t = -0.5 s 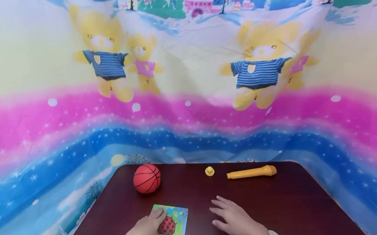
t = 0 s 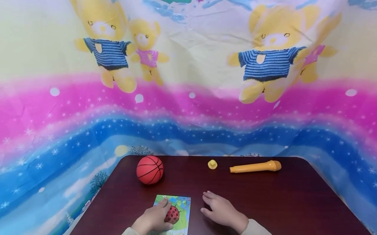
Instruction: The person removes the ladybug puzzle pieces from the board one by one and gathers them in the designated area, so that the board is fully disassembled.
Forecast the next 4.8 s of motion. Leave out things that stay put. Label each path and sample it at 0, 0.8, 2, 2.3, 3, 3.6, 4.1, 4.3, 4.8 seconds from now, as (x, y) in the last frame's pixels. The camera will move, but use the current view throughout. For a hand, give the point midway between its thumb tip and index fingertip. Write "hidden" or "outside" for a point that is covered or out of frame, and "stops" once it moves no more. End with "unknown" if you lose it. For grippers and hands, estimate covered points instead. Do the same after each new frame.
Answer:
ladybug puzzle board: (171, 215) (171, 214) (172, 214) (172, 214) (176, 206) stops
left hand: (174, 217) (175, 219) (175, 216) (175, 216) (181, 204) stops
right hand: (204, 206) (187, 209) (190, 204) (189, 204) (193, 193) stops

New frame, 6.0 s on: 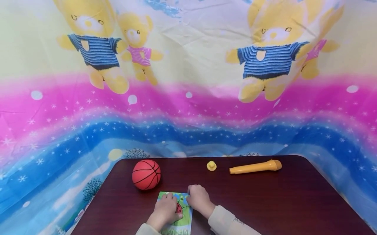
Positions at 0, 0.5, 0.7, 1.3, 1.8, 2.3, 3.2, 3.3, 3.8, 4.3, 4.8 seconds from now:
blue and green corner puzzle piece: (185, 198) (188, 198) (194, 196) (238, 190) (255, 199) stops
left hand: (181, 209) (181, 211) (182, 212) (174, 217) (174, 217) (174, 217) (174, 217) (174, 216) (170, 216) stops
right hand: (191, 199) (193, 194) (199, 192) (245, 186) (263, 190) (265, 192) (248, 184) (239, 185) (200, 199) (188, 208) (184, 207)

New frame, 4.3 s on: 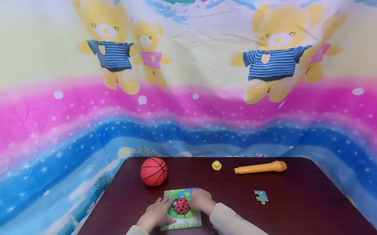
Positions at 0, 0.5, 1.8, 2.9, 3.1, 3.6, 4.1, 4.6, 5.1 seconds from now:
right hand: (194, 204) (190, 203) (189, 195) (190, 196) (190, 196) (188, 194) stops

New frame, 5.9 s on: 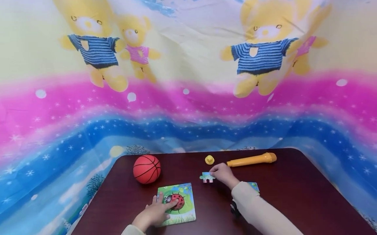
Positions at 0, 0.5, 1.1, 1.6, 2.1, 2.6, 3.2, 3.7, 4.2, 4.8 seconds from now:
blue, green and red edge puzzle piece: (207, 177) (226, 182) stops
green corner puzzle piece: (164, 191) (164, 191) (164, 191) (164, 191) (164, 191) (164, 191) (166, 192) (170, 187) (187, 179) (197, 181)
left hand: (176, 210) (177, 209) (172, 203) (166, 201) (166, 203) unknown
right hand: (212, 175) (234, 181) (226, 179) (178, 192) (173, 198) (171, 197) (171, 189) (175, 184) (192, 176) (202, 178)

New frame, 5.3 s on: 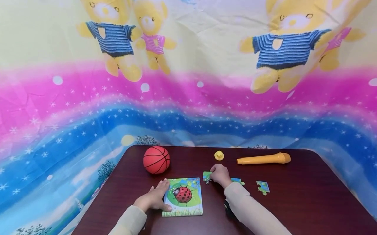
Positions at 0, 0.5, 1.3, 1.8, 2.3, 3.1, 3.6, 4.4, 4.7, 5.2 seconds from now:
red and light green edge puzzle piece: (193, 195) (193, 195) (193, 195) (193, 195) (193, 195) (193, 194) (226, 186) (266, 202) (265, 201) (263, 201)
right hand: (213, 176) (213, 176) (191, 196) (194, 201) (198, 200) (198, 195) (232, 184) (275, 201) (252, 191) (201, 194)

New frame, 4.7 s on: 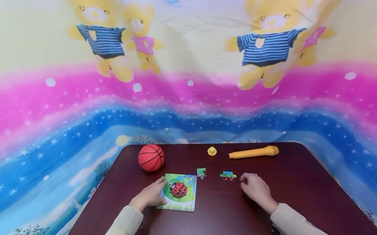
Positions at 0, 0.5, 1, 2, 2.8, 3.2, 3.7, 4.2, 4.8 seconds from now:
red black-spotted puzzle piece: (178, 190) (178, 190) (178, 190) (176, 189) (178, 183) (193, 180) (223, 184) (228, 189) hidden
right hand: (243, 184) (195, 188) (180, 190) (179, 191) (179, 178) (195, 171) (225, 175) (228, 182) (219, 185)

